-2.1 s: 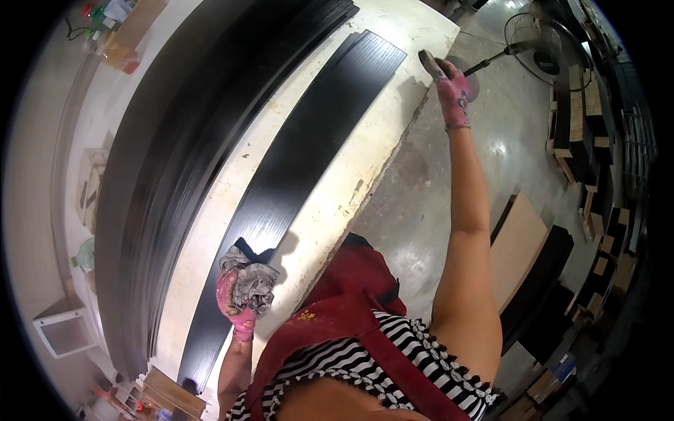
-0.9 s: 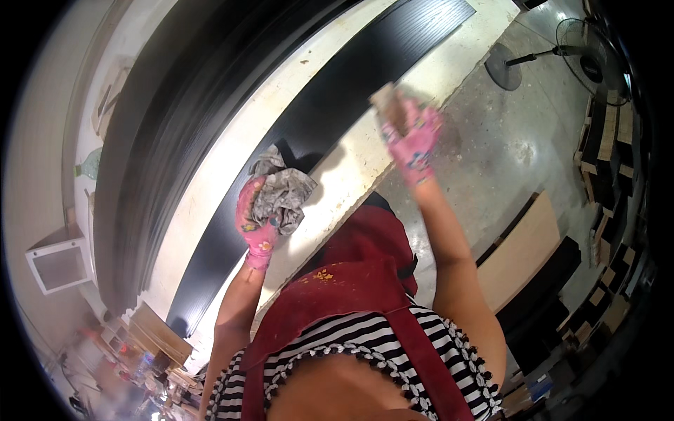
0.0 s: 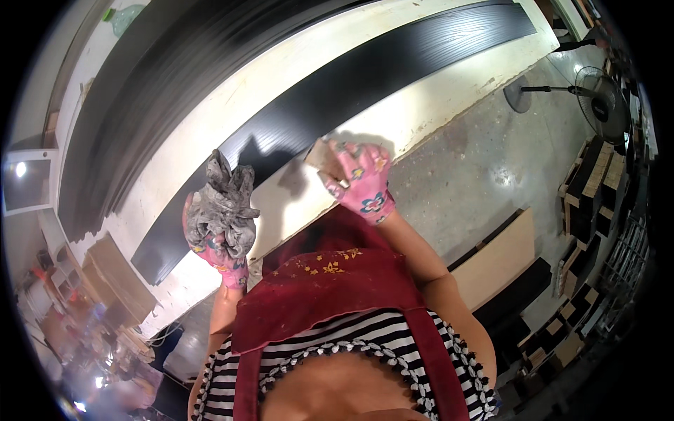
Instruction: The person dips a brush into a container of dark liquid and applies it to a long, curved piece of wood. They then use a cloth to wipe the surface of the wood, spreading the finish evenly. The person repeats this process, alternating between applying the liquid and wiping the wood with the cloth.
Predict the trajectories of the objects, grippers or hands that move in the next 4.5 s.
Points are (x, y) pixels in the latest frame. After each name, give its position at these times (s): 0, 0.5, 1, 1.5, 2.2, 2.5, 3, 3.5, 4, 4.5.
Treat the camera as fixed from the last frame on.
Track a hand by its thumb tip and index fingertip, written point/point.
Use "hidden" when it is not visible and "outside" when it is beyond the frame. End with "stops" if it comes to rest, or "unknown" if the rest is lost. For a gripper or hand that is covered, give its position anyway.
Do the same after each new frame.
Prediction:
crumpled grey cloth: (224, 207) (214, 257) (216, 286) (216, 294) (217, 303) (221, 299) (181, 285) (262, 150) (163, 255) (229, 157)
small dark-tipped brown block: (323, 159) (321, 152) (327, 144) (252, 198) (195, 245) (177, 256) (227, 207) (331, 46) (329, 50) (328, 51)
left hand: (211, 223)/(198, 204) (223, 278)/(210, 266) (228, 304)/(217, 297) (220, 309)/(215, 301) (220, 310)/(219, 303) (224, 311)/(224, 305) (189, 293)/(177, 287) (280, 164)/(271, 142) (170, 260)/(154, 257) (230, 166)/(207, 143)
right hand: (323, 180)/(331, 141) (319, 172)/(328, 138) (325, 158)/(332, 131) (261, 209)/(250, 187) (205, 252)/(189, 237) (189, 263)/(176, 247) (230, 223)/(233, 196) (335, 50)/(338, 39) (333, 53)/(334, 40) (330, 52)/(330, 37)

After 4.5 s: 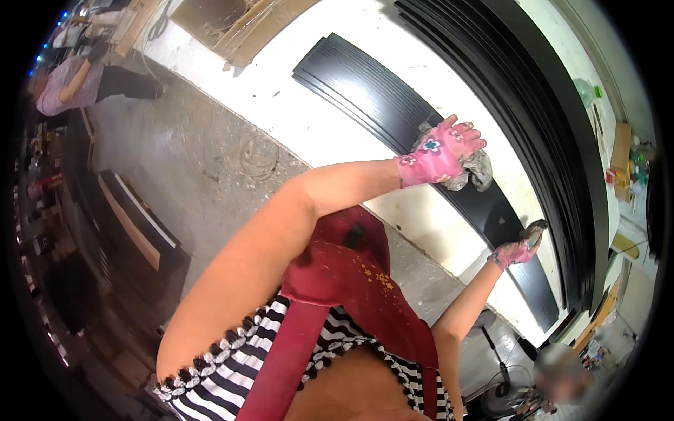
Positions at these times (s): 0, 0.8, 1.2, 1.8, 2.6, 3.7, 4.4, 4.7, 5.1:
crumpled grey cloth: (467, 165) (352, 34) (442, 123) (486, 168) (509, 189) (464, 127) (430, 114) (524, 259) (500, 215)
small dark-tipped brown block: (534, 229) (534, 230) (534, 230) (535, 224) (492, 167) (349, 27) stops
left hand: (455, 163)/(478, 141) (350, 41)/(360, 15) (444, 132)/(465, 101) (479, 190)/(507, 179) (475, 196)/(481, 155) (351, 46)/(339, 36) (354, 40)/(337, 32) (355, 39)/(339, 30) (350, 39)/(335, 35)
right hand: (536, 235)/(542, 229) (535, 233)/(540, 229) (536, 235)/(543, 228) (532, 228)/(541, 224) (495, 190)/(511, 160) (468, 136)/(469, 135) (403, 137)/(406, 125) (511, 258)/(526, 259) (480, 205)/(491, 206)

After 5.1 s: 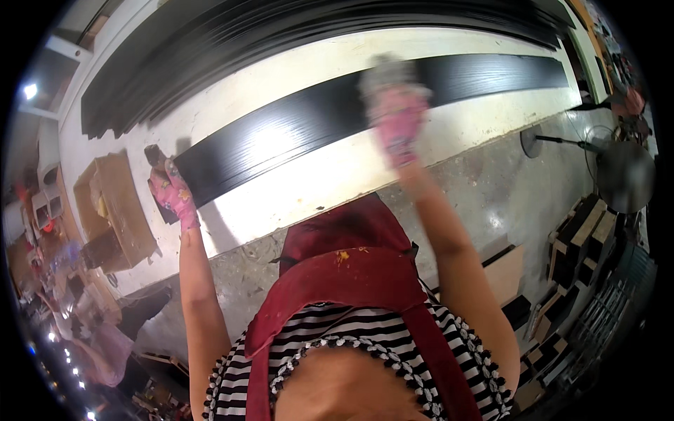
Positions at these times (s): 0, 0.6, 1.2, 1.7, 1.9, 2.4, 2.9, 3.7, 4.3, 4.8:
crumpled grey cloth: (390, 81) (465, 64) (206, 128) (391, 50) (449, 42) (449, 48) (395, 61) (475, 69) (564, 80) (437, 46)
small dark-tipped brown block: (156, 158) (160, 168) (166, 160) (158, 164) (159, 165) (263, 100) (272, 96) (259, 101) (220, 128) (298, 84)
left hand: (167, 163)/(164, 168) (176, 172)/(164, 174) (182, 163)/(165, 170) (173, 169)/(163, 174) (179, 160)/(168, 164) (277, 115)/(256, 108) (288, 110)/(264, 101) (280, 112)/(261, 105) (234, 138)/(215, 127) (311, 98)/(286, 84)
right hand: (366, 100)/(376, 87) (464, 66)/(465, 55) (209, 142)/(211, 137) (393, 60)/(390, 42) (443, 47)/(447, 43) (443, 59)/(438, 48) (405, 73)/(394, 56) (486, 80)/(480, 67) (560, 83)/(562, 82) (449, 67)/(441, 49)

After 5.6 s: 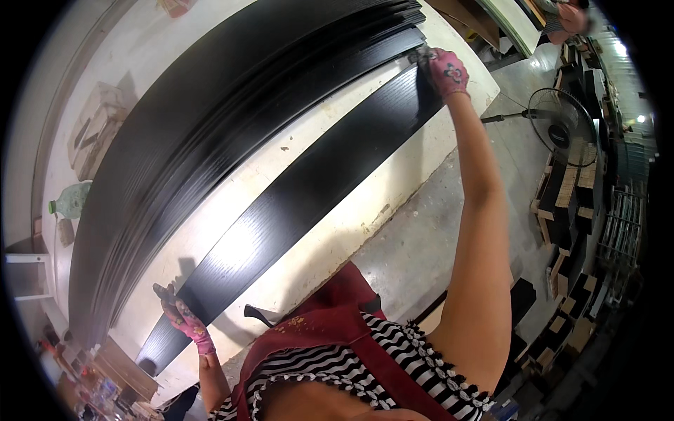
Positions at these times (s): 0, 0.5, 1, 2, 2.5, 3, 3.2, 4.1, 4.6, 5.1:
crumpled grey cloth: (424, 59) (417, 60) (419, 60) (206, 250) (276, 151) (301, 125) (267, 158) (433, 65) (223, 252) (292, 157)
small dark-tipped brown block: (164, 294) (167, 291) (170, 288) (166, 285) (171, 279) (172, 276) (169, 282) (168, 290) (167, 285) (172, 280)
left hand: (175, 302)/(163, 290) (175, 303)/(164, 292) (172, 300)/(167, 289) (180, 294)/(170, 282) (184, 289)/(177, 285) (187, 287)/(177, 284) (183, 291)/(173, 282) (178, 297)/(168, 287) (180, 293)/(171, 283) (187, 289)/(181, 289)
right hand: (430, 57)/(432, 56) (404, 75)/(415, 64) (408, 73)/(413, 63) (229, 263)/(218, 244) (274, 172)/(273, 147) (300, 134)/(305, 119) (278, 157)/(284, 135) (434, 71)/(450, 63) (245, 267)/(235, 248) (320, 158)/(306, 147)

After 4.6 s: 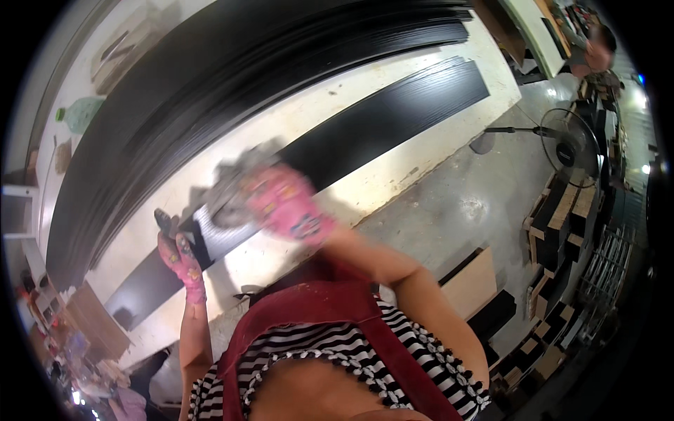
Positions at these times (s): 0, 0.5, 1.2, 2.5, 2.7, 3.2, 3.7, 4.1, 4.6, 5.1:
crumpled grey cloth: (238, 189) (331, 107) (261, 142) (116, 278) (113, 286) (190, 175) (300, 136) (293, 144) (283, 150) (325, 132)
small dark-tipped brown block: (164, 223) (168, 220) (168, 219) (144, 280) (146, 287) (141, 284) (122, 255) (130, 244) (125, 257) (125, 257)
long black wooden plank: (300, 168) (300, 168) (300, 168) (300, 168) (300, 168) (300, 168) (300, 168) (300, 168) (237, 198) (235, 202)
left hand: (177, 233)/(168, 222) (185, 230)/(178, 230) (196, 219)/(178, 213) (161, 281)/(153, 267) (163, 288)/(153, 272) (160, 279)/(147, 271) (138, 253)/(128, 253) (135, 250)/(116, 240) (173, 287)/(142, 250) (162, 283)/(139, 274)
right hand: (260, 209)/(252, 188) (360, 113)/(347, 100) (265, 163)/(269, 144) (121, 272)/(120, 282) (118, 280)/(109, 284) (218, 180)/(204, 183) (313, 160)/(313, 140) (305, 164)/(307, 148) (297, 169)/(297, 151) (333, 163)/(344, 137)

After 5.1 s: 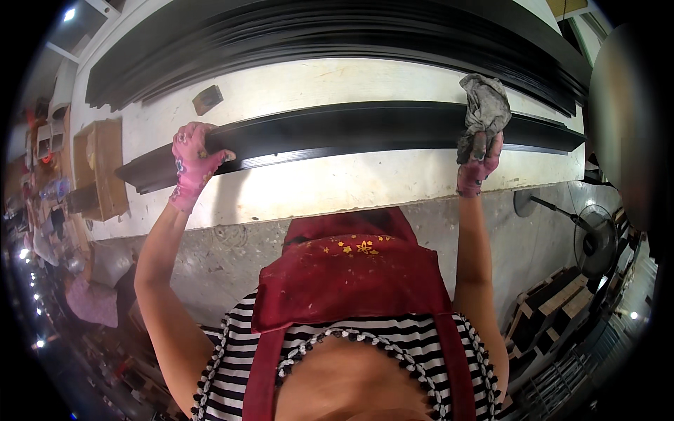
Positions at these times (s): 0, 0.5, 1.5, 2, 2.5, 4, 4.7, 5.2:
crumpled grey cloth: (484, 111) (267, 120) (387, 107) (576, 137) (582, 157) (463, 108) (393, 107) (439, 101)
long black wooden plank: (339, 126) (354, 124) (411, 116) (427, 122) (385, 140) (326, 114) (314, 113) (301, 111)
left hand: (229, 153)/(213, 128) (227, 157)/(208, 140) (212, 157)/(197, 144) (211, 161)/(185, 153) (227, 174)/(207, 163) (250, 141)/(231, 125) (234, 174)/(225, 166) (288, 161)/(312, 162)
right hand: (480, 134)/(493, 122) (284, 145)/(273, 135) (395, 139)/(383, 119) (573, 152)/(577, 141) (580, 158)/(587, 147) (466, 122)/(465, 98) (395, 119)/(398, 103) (423, 112)/(416, 97)

